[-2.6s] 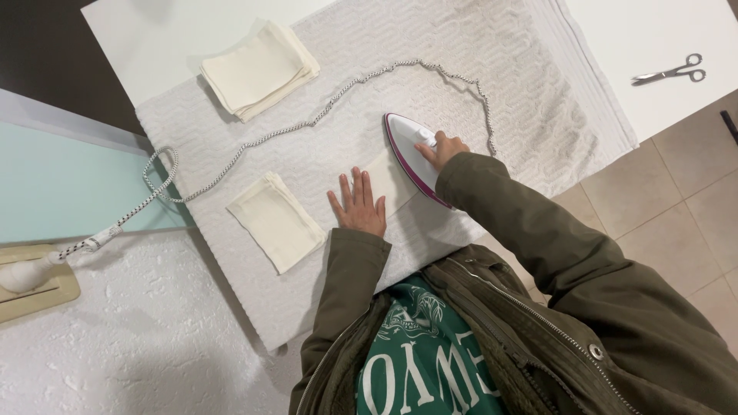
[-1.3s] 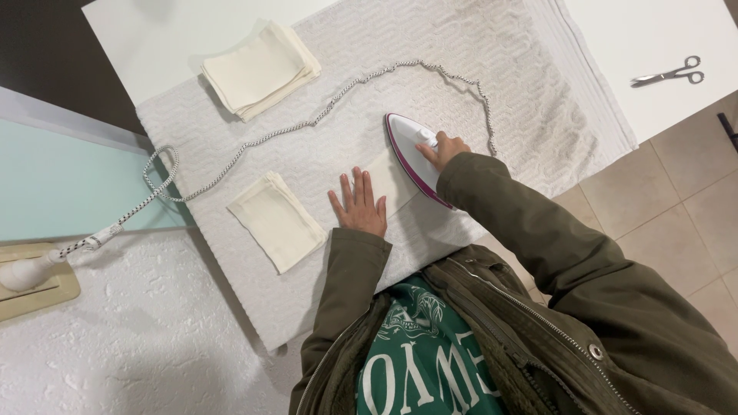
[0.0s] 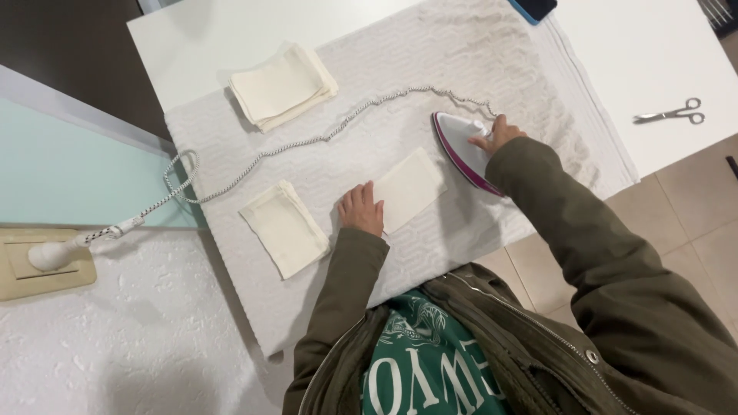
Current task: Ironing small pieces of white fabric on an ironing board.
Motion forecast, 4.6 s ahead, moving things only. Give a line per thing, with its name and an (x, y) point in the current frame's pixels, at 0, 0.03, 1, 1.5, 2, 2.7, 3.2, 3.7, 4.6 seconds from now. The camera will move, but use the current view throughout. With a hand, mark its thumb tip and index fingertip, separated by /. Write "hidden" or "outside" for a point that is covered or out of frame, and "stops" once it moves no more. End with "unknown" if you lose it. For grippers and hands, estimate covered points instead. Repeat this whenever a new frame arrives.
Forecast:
white and magenta iron: (467, 150) (467, 150) (486, 149) (466, 151) (398, 185) (423, 174) stops
small white fabric piece: (401, 190) (402, 191) (384, 168) (397, 184) (392, 191) stops
left hand: (383, 204)/(370, 183) (382, 203)/(369, 182) (368, 201)/(377, 191) (376, 220)/(376, 207) (378, 220)/(371, 207) (380, 213)/(368, 192) stops
right hand: (468, 140)/(496, 128) (468, 140)/(493, 124) (437, 160)/(424, 159) (464, 139)/(481, 136) (399, 188)/(418, 181) (421, 166)/(439, 167) stops

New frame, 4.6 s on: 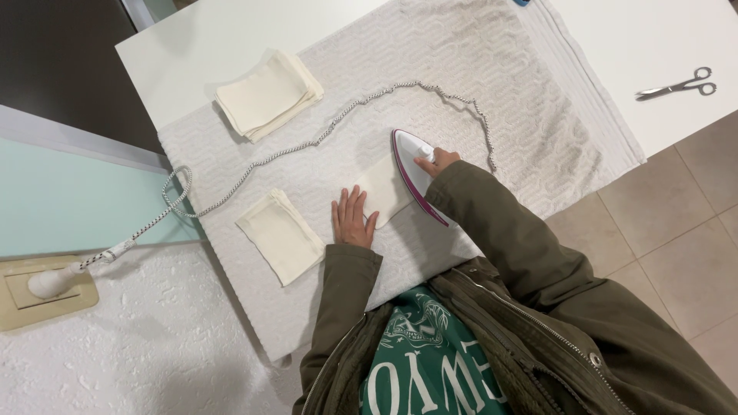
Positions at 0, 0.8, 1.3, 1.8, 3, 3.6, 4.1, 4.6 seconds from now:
white and magenta iron: (419, 171) (429, 171) (465, 152) (387, 172) (428, 162) (478, 126) stops
small white fabric piece: (383, 190) (383, 190) (383, 190) (383, 190) (383, 190) (383, 176) (280, 69) (262, 79)
left hand: (377, 213)/(364, 193) (377, 213)/(363, 193) (374, 219)/(359, 199) (352, 239)/(352, 222) (357, 207)/(336, 193) (351, 180)/(344, 181) (248, 77)/(231, 65) (247, 102)/(234, 88)
right hand: (415, 160)/(432, 161) (423, 161)/(441, 160) (459, 149)/(480, 146) (382, 168)/(401, 164) (422, 152)/(443, 150) (377, 175)/(357, 148) (311, 54)/(317, 53) (309, 38)/(315, 21)

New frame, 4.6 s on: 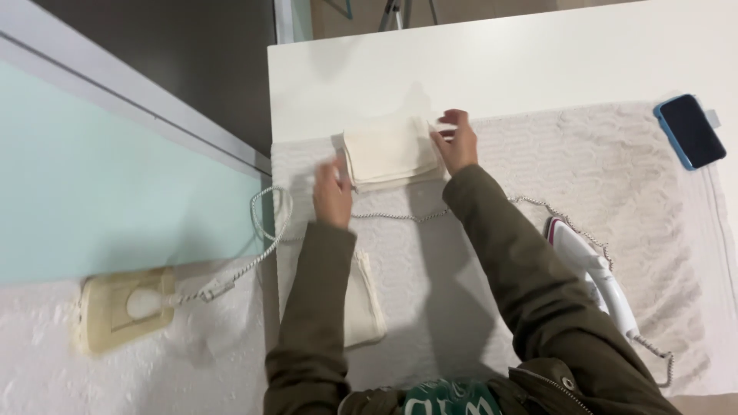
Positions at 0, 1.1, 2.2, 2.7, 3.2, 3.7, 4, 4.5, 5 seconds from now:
white and magenta iron: (593, 280) (593, 280) (593, 280) (593, 280) (560, 282) (486, 303) (433, 319) (420, 303) (432, 326)
small white fabric piece: (362, 302) (343, 321) (349, 359) (466, 344) (469, 324) (453, 329) stops
left hand: (346, 177)/(339, 161) (339, 286)/(336, 272) (361, 335)/(357, 328) (425, 317)/(420, 302) (437, 331)/(417, 300) (396, 334)/(395, 320) (400, 345)/(398, 326) (388, 346)/(386, 326) (388, 348)/(387, 325)
right hand: (430, 134)/(442, 119) (437, 401)/(420, 366) (405, 369)/(398, 319) (492, 305)/(494, 288) (570, 284)/(592, 262) (491, 313)/(509, 304) (435, 319)/(453, 314) (422, 300)/(444, 299) (436, 324)/(456, 319)

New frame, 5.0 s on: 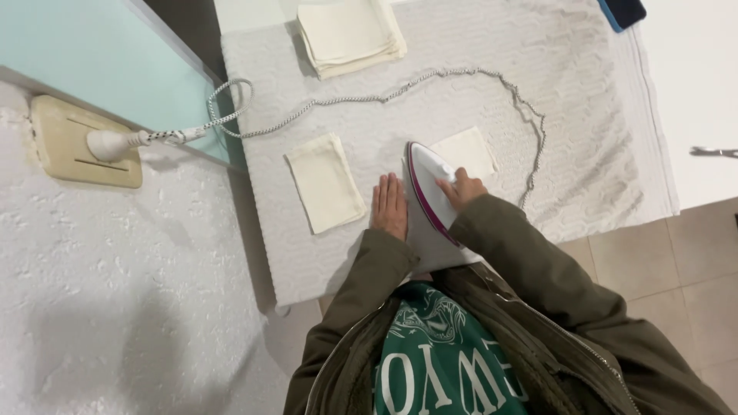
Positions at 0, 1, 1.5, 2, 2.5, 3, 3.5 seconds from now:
white and magenta iron: (435, 187) (422, 165) (435, 167) (448, 170) (463, 148) (481, 146) (506, 136)
left hand: (398, 202)/(398, 177) (397, 199)/(398, 177) (401, 201)/(399, 177) (407, 203)/(410, 169) (426, 193)/(417, 163) stops
right hand: (439, 181)/(456, 179) (425, 155)/(443, 158) (440, 154)/(458, 157) (451, 159)/(472, 160) (469, 138)/(487, 144) (489, 131)/(507, 135) (508, 125)/(526, 133)

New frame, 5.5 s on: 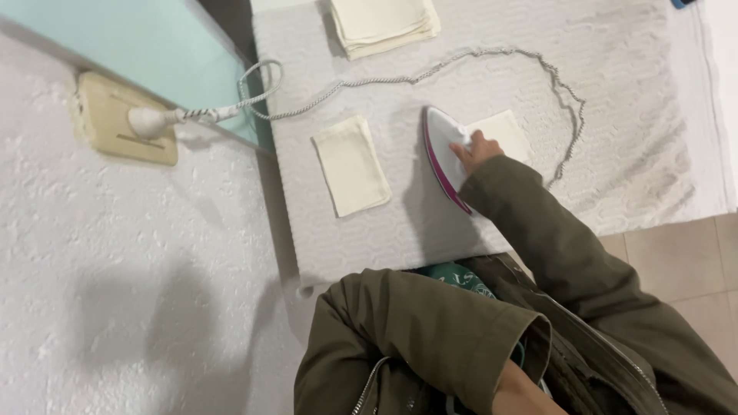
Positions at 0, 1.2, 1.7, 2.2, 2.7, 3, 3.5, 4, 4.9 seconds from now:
white and magenta iron: (449, 156) (440, 153) (438, 156) (437, 156) (439, 155) (440, 157) (447, 151) (455, 153) (482, 133)
left hand: outside (423, 191)/(411, 159) (423, 192)/(410, 161) (422, 193)/(409, 161) (423, 192)/(410, 159) (423, 192)/(410, 159) (423, 192)/(410, 159) (424, 190)/(411, 156) (439, 171)/(432, 141)
right hand: (451, 145)/(471, 146) (447, 150)/(468, 148) (447, 155)/(467, 152) (442, 155)/(465, 149) (444, 147)/(465, 144) (445, 151)/(467, 147) (451, 147)/(472, 148) (461, 144)/(483, 142) (487, 123)/(510, 123)

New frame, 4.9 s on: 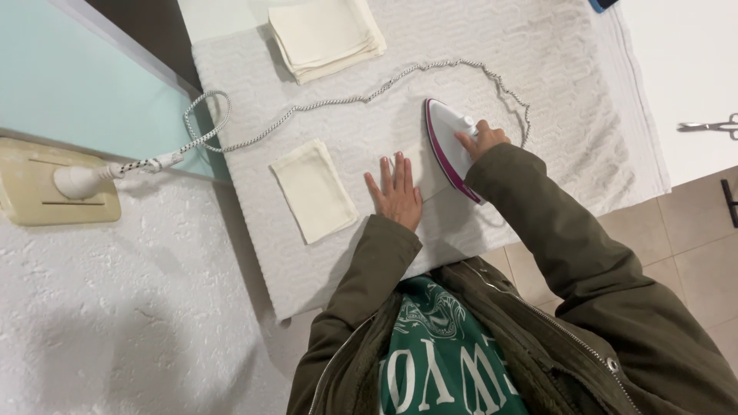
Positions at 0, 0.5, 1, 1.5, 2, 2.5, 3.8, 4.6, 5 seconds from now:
white and magenta iron: (452, 144) (473, 133) (486, 131) (449, 164) (426, 172) (417, 167) (423, 154) (443, 152) (455, 146)
left hand: (415, 187)/(404, 158) (417, 188)/(406, 160) (416, 189)/(406, 159) (406, 194)/(388, 166) (401, 201)/(391, 170) (399, 196)/(383, 167) (400, 197)/(392, 167) (411, 191)/(402, 163) (412, 191)/(404, 161)
right hand: (456, 135)/(477, 132) (477, 121)/(498, 123) (492, 121)/(514, 121) (460, 165)/(479, 157) (429, 165)/(447, 161) (422, 169)/(441, 161) (427, 150)/(449, 148) (448, 142)/(469, 142) (459, 136)/(480, 136)

